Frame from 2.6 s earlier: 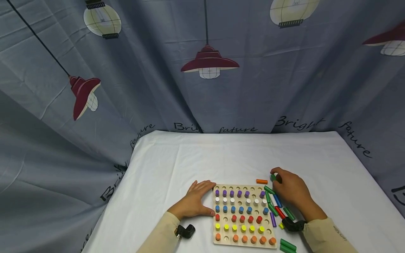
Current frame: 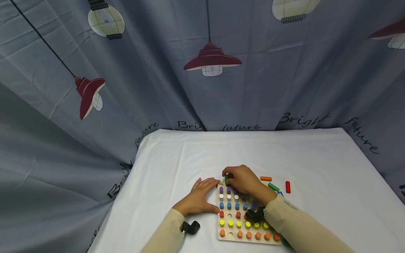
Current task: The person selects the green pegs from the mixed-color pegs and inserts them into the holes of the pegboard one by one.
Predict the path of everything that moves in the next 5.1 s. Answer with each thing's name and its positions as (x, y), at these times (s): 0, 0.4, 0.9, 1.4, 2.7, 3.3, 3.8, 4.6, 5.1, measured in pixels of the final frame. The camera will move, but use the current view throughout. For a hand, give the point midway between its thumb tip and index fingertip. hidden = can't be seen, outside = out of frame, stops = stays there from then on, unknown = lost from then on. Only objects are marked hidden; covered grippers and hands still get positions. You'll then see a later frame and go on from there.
green wooden peg: (273, 187) (273, 187) (273, 187) hidden (269, 177) (260, 174) (247, 175) (228, 178) (227, 179)
right hand: (230, 178) (224, 180) (221, 182) (261, 175) (272, 182) (262, 176) (249, 177) (230, 180) (228, 182)

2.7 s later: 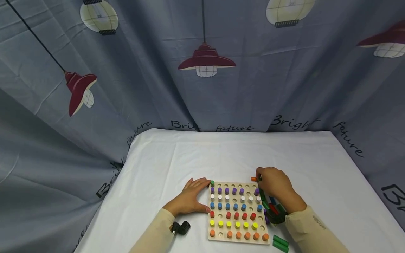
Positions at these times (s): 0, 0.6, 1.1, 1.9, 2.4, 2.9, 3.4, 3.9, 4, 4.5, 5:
green wooden peg: (260, 178) (251, 175) (239, 176) (220, 179) (219, 180) (219, 181) stops
green wooden peg: (263, 196) (263, 196) (263, 196) (263, 196) (263, 196) (263, 196) (263, 196) (263, 196) (263, 196) (262, 192) (261, 185)
right hand: (263, 182) (253, 176) (241, 178) (222, 180) (220, 182) (219, 182) (246, 174) (267, 193) (266, 195) (265, 193) (263, 186)

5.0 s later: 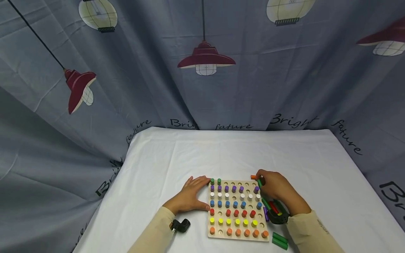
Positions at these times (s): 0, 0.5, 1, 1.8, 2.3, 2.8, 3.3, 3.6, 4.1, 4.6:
green wooden peg: (260, 183) (260, 180) (255, 174) (235, 174) (228, 175) (225, 177) (226, 179) stops
right hand: (262, 184) (263, 181) (258, 172) (239, 173) (231, 176) (228, 178) (229, 179) (247, 175) (278, 190) (268, 200)

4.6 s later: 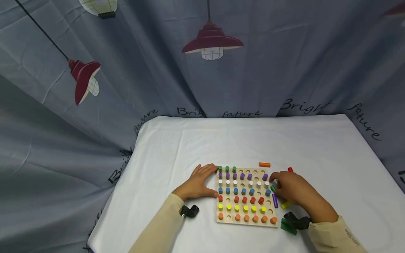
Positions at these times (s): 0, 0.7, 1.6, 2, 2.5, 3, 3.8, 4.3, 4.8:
green wooden peg: (273, 188) (272, 178) (262, 165) (254, 166) (243, 166) (241, 167) (242, 171) stops
right hand: (277, 189) (275, 179) (265, 166) (256, 167) (246, 167) (244, 168) (262, 171) (295, 191) (296, 193)

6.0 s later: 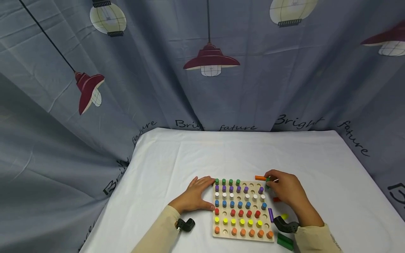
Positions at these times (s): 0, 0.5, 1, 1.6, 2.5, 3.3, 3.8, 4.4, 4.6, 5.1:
green wooden peg: (268, 183) (257, 181) (250, 181) (245, 181) stops
green wooden peg: (285, 239) (285, 239) (285, 239) (285, 239) (285, 239) (285, 239) (282, 236) (282, 229) (283, 220) (278, 188)
right hand: (271, 181) (261, 178) (253, 178) (249, 179) (273, 181) (286, 236) (284, 239) (283, 233) (284, 224) (278, 192)

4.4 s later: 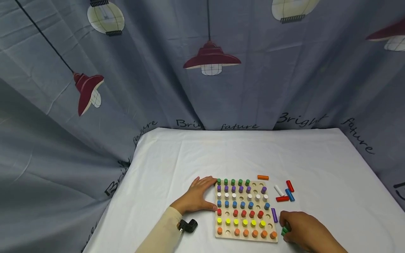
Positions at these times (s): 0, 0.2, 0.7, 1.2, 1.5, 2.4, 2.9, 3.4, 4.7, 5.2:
green wooden peg: (285, 230) (287, 220) (281, 188) (268, 177) (265, 176) (254, 178) stops
green wooden peg: (288, 239) (288, 239) (288, 239) (288, 239) (288, 239) (288, 239) (288, 239) (288, 239) (286, 208) (276, 188)
right hand: (286, 234) (287, 225) (282, 192) (269, 179) (265, 178) (257, 179) (256, 180) (276, 195) (288, 210) (281, 189)

